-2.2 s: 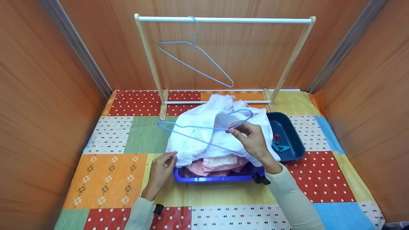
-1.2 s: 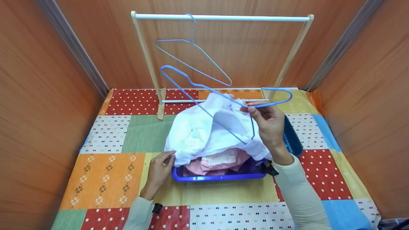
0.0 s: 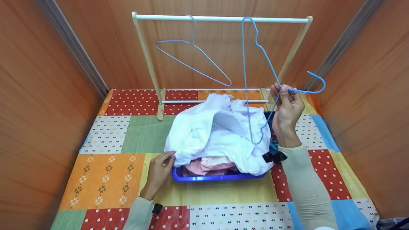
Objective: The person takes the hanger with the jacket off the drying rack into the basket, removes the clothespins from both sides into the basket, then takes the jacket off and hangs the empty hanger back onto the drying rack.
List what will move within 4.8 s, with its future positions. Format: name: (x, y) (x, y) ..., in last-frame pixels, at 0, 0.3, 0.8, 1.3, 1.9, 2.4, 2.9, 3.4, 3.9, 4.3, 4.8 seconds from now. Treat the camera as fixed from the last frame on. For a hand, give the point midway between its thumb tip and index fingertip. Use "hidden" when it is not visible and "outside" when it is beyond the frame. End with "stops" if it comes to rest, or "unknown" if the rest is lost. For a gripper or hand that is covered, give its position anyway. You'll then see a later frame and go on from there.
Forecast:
blue notched wire hanger: (262, 86) (267, 83) (267, 82) (267, 74) (268, 60) (265, 54) (258, 53) (258, 52) (256, 52) (258, 56) (254, 60)
right hand: (280, 86) (284, 81) (280, 75) (277, 65) (274, 47) (268, 38) (260, 39) (260, 36) (260, 37) (259, 39) (263, 54)

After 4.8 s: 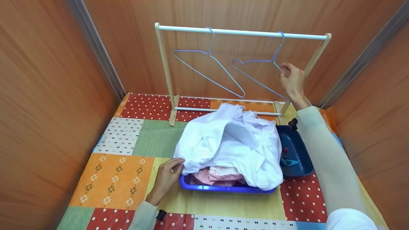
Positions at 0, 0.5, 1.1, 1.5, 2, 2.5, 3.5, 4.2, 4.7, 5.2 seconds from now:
left hand: (181, 164) (181, 164) (182, 163) (182, 163) (182, 163) (192, 163) (192, 156) (179, 133) (180, 134) (197, 132)
right hand: (279, 68) (281, 98) (279, 139) (273, 160) (275, 165) (262, 157) (260, 152) (270, 133) (267, 134) (261, 131)

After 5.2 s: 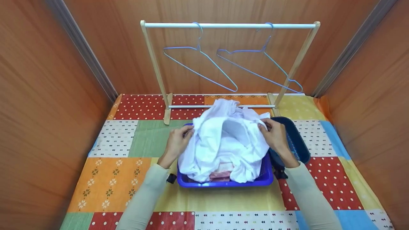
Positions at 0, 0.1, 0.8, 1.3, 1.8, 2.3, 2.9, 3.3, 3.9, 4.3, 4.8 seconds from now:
left hand: (191, 130) (196, 133) (209, 162) (197, 137) (201, 118) (209, 120) (208, 117) (209, 106) (211, 126) (218, 164) (220, 176)
right hand: (255, 124) (249, 129) (234, 161) (251, 135) (249, 119) (243, 120) (246, 119) (250, 109) (238, 135) (224, 166) (223, 176)

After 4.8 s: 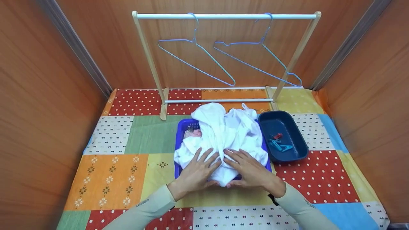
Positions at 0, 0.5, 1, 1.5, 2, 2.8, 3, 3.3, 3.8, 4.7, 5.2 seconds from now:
left hand: (218, 172) (214, 164) unknown
right hand: (222, 171) (219, 162) (216, 172) (222, 164) (242, 127) (236, 120) (234, 121) (233, 120) (237, 115) (242, 114) (234, 132)

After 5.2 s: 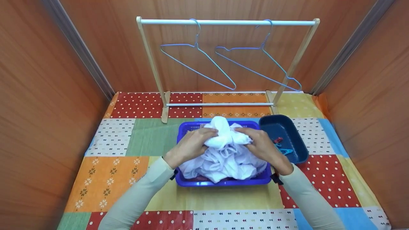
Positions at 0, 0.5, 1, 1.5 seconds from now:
left hand: (211, 139) (216, 162) (213, 166) (213, 168)
right hand: (235, 135) (223, 160) (225, 166) (222, 169)

